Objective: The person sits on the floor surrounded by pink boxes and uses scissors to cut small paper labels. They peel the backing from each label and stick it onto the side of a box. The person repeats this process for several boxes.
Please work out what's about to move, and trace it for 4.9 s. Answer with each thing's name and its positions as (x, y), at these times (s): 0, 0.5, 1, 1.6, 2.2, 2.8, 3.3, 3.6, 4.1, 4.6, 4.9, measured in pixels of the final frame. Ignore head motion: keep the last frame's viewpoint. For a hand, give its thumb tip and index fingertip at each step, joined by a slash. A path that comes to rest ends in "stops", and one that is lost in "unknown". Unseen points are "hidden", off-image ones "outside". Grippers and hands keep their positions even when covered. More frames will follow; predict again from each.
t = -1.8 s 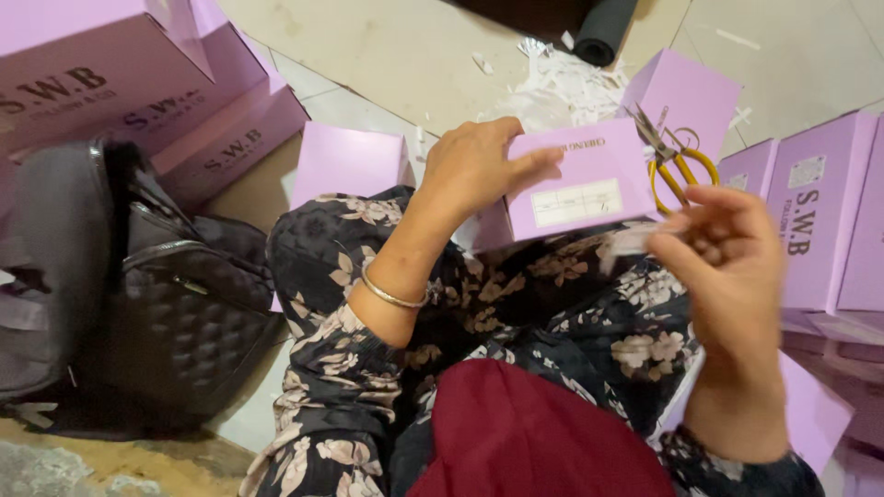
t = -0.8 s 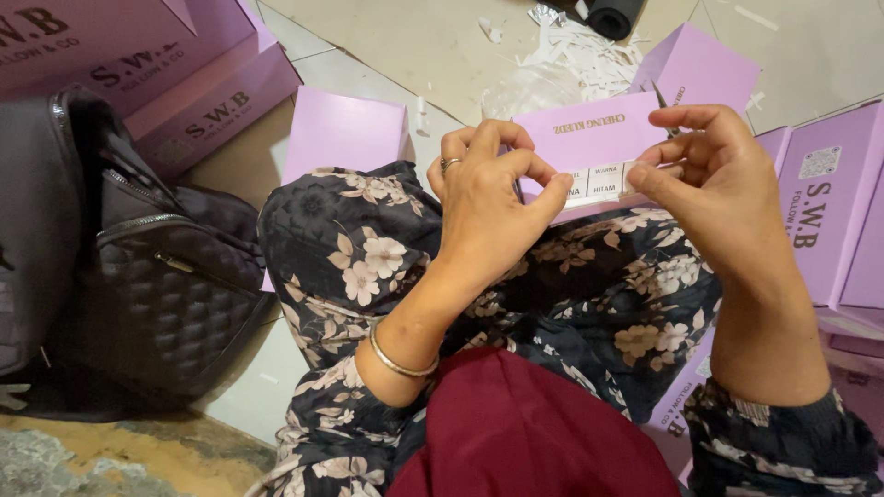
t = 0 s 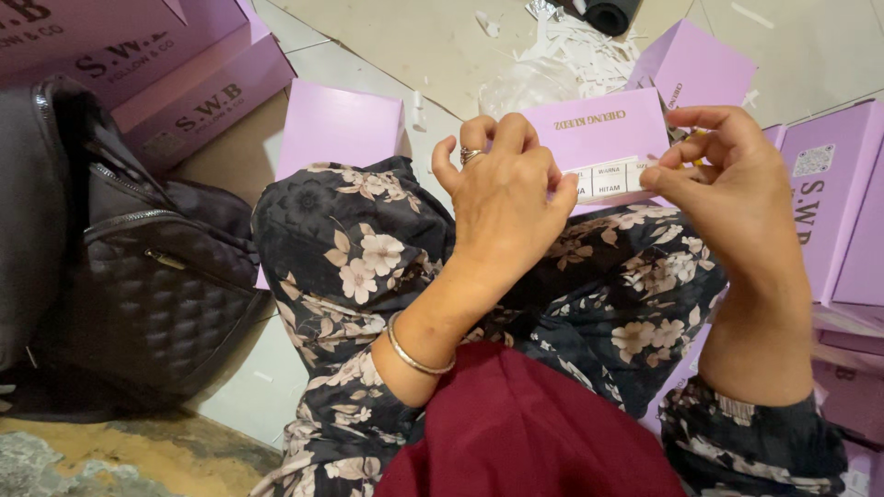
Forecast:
pink shoe box: (594, 144) (586, 145) (583, 141) (590, 141) (621, 116) (569, 128) stops
white printed paper label: (608, 179) (590, 168) (590, 168) (600, 177) (610, 168) (623, 155) (623, 153) (610, 163) (617, 217) (628, 180) (610, 163)
left hand: (571, 181)/(546, 192) (552, 172)/(534, 181) (559, 175)/(539, 180) (578, 171)/(557, 182) (644, 150)/(619, 152) (610, 166)/(577, 177) (599, 163)/(574, 170) (589, 169)/(560, 177) (569, 223)/(541, 220) (580, 203)/(552, 203) (569, 177)/(548, 182)
right hand: (648, 175)/(672, 121) (662, 167)/(690, 109) (640, 165)/(654, 115) (629, 187)/(648, 123) (621, 167)/(636, 118) (742, 144)/(675, 127) (632, 164)/(651, 150) (633, 167)/(646, 161) (663, 217)/(653, 218) (657, 178)/(639, 169) (661, 154)/(648, 148)

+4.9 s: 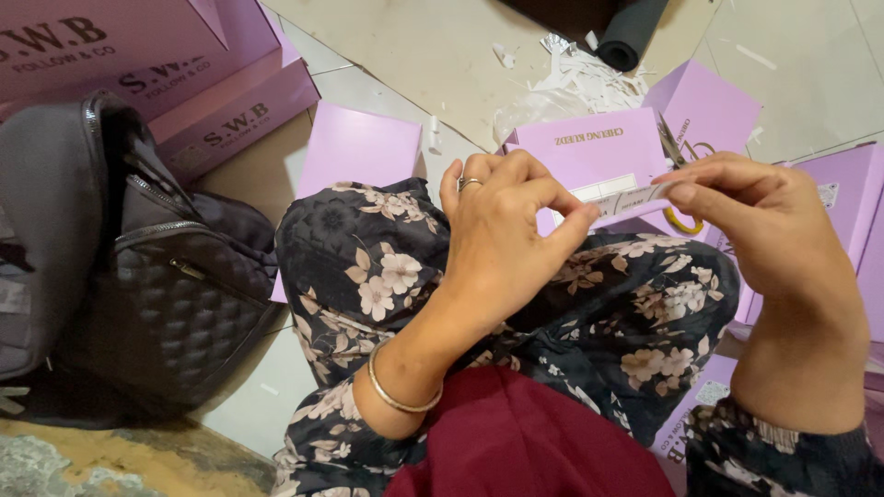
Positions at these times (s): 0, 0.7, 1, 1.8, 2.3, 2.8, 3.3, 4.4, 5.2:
white printed paper label: (630, 202) (613, 193) (580, 185) (614, 186) (608, 201) (610, 196) (605, 199) (604, 199) (596, 201)
left hand: (592, 215)/(571, 217) (563, 191)/(545, 199) (525, 173)/(514, 168) (555, 189)/(529, 201) (563, 205)/(548, 211) (563, 196)/(548, 200) (565, 203)/(548, 200) (560, 201)/(547, 198) (561, 213)/(494, 108)
right hand: (678, 194)/(665, 187) (671, 193)/(672, 177) (656, 217)/(669, 210) (699, 189)/(710, 170) (653, 198)/(653, 188) (652, 189)/(653, 179) (644, 194)/(649, 181) (639, 195)/(653, 172) (639, 193)/(640, 164)

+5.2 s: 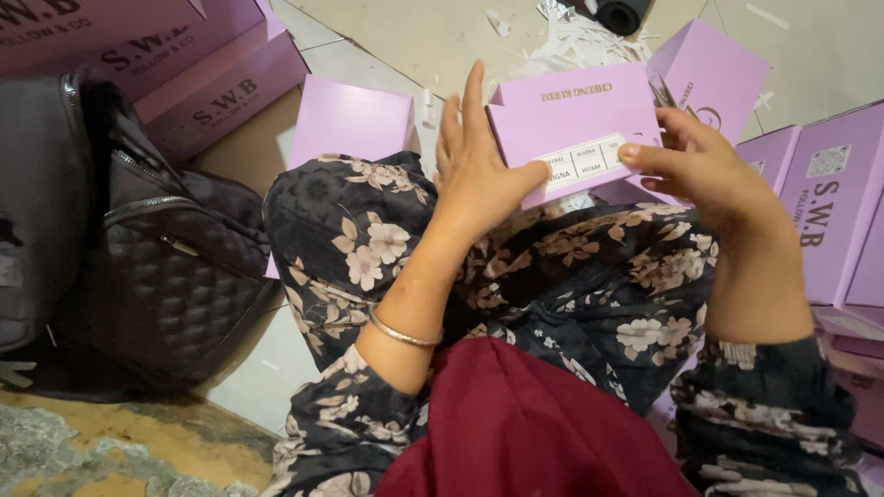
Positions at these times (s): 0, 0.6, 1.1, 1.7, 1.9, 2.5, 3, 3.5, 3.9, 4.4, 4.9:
pink shoe box: (573, 134) (575, 139) (572, 144) (547, 217) (570, 234) (716, 237) (733, 253) hidden hidden hidden hidden
white printed paper label: (583, 163) (581, 172) (576, 175) (543, 268) (555, 341) hidden hidden hidden hidden hidden hidden
left hand: (545, 175)/(474, 67) (544, 171)/(487, 103) (535, 174)/(493, 96) (502, 233)/(474, 180) (510, 306)/(486, 260) (597, 349)/(616, 306) (627, 375)/(661, 333) (494, 261)/(506, 215) (450, 258)/(450, 201) (443, 247)/(450, 197) (552, 65)/(535, 23)
right hand: (628, 154)/(632, 125) (614, 142)/(628, 140) (621, 147)/(623, 148) (586, 250)/(617, 209) (590, 328)/(651, 263) (659, 433)/(758, 352) (671, 459)/(788, 392) (734, 367)/(840, 318) (792, 324)/outside unknown

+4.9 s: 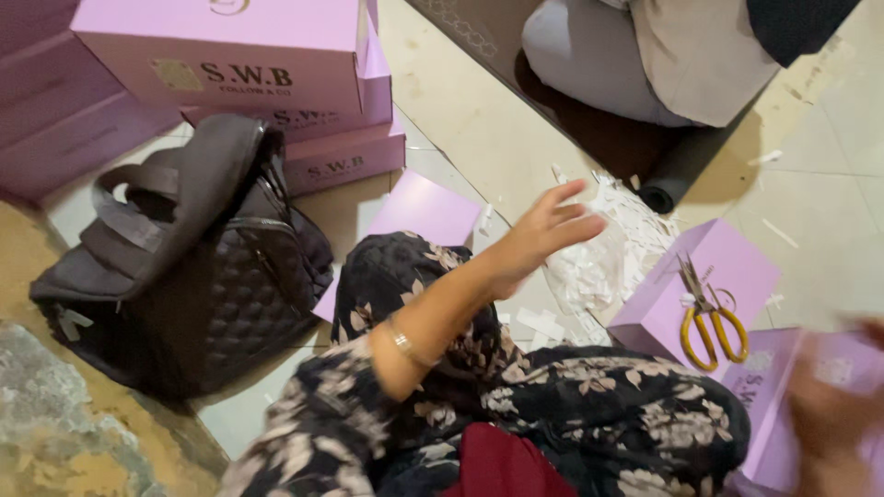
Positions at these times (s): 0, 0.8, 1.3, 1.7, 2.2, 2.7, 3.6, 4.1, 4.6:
left hand: (590, 224)/(581, 189) (585, 236)/(571, 221) (579, 236)/(565, 221) (577, 233)/(565, 219) stops
right hand: (780, 332)/(832, 329) (531, 258)/(534, 232) (526, 269)/(532, 244) (523, 269)/(530, 246) (522, 269)/(528, 246) (521, 269)/(527, 253) stops

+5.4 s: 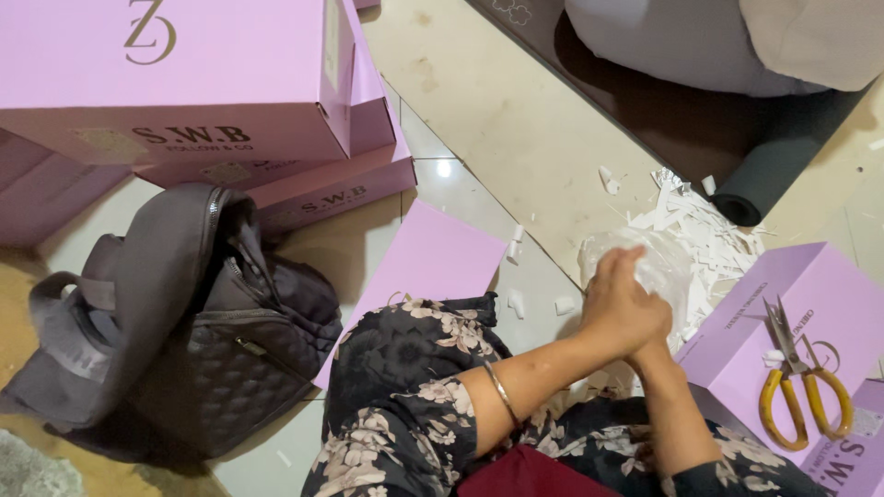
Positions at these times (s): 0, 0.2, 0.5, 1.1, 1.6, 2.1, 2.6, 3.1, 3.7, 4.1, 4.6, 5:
pink shoe box: (173, 69) (173, 69) (173, 69) (175, 65) (437, 82) (649, 240) (604, 251) (603, 254) (603, 254) (601, 257) (629, 244) (626, 252)
left hand: (659, 294)/(639, 244) (622, 335)/(630, 314) (609, 380)/(618, 359) (619, 355)/(633, 337) (616, 372)/(626, 360) (595, 381)/(601, 370) (580, 368)/(586, 364) (571, 369)/(577, 353) (564, 372)/(573, 344) (563, 359)/(580, 333) (585, 338)/(618, 290) (581, 345)/(611, 306)
right hand: (592, 300)/(602, 273) (636, 286)/(652, 251) (618, 223)/(626, 189) (271, 78)/(362, 62) (602, 146)/(544, 144) (714, 336)/(662, 324) (647, 338)/(655, 330) (562, 395)/(582, 355) (583, 381)/(591, 362) (635, 382)/(645, 338) (654, 387)/(664, 370) (580, 401)/(624, 365)

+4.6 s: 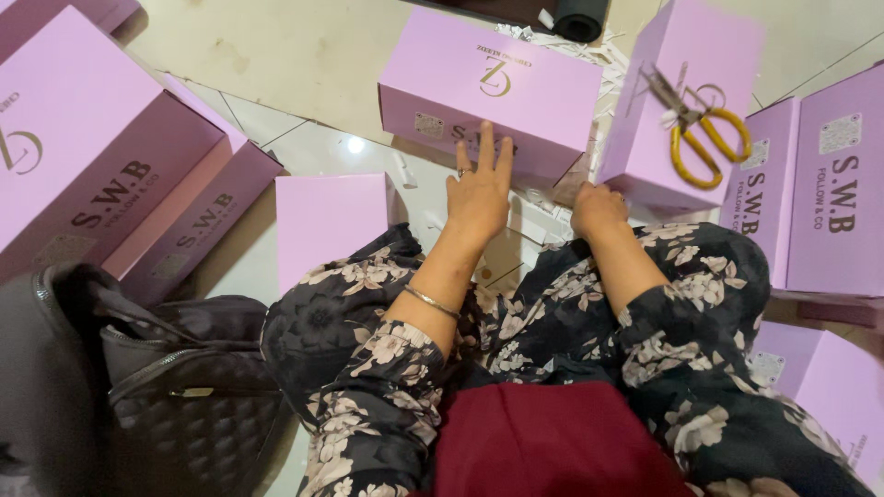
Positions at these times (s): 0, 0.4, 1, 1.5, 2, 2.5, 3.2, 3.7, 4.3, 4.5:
pink shoe box: (489, 94) (490, 102) (489, 102) (489, 102) (502, 105) (507, 104) (498, 76) stops
white printed paper label: hidden hidden hidden hidden hidden hidden (560, 107) (561, 102) (544, 94) (532, 92)
left hand: (501, 199)/(504, 140) (502, 207)/(509, 159) (494, 211)/(493, 199) (505, 212)/(500, 202) (521, 220)/(518, 211) (520, 212)/(522, 203) (525, 107)/(525, 116) (522, 123)/(520, 124) (530, 86)/(523, 84) (521, 89)/(506, 60)
right hand: (580, 207)/(583, 189) (530, 255)/(551, 205) (515, 277)/(531, 227) (503, 206)/(511, 187) (560, 163)/(547, 98) (561, 146)/(556, 107) (580, 108)/(572, 107) (593, 81)/(580, 70) (562, 112)/(553, 86) (573, 99)/(568, 85)

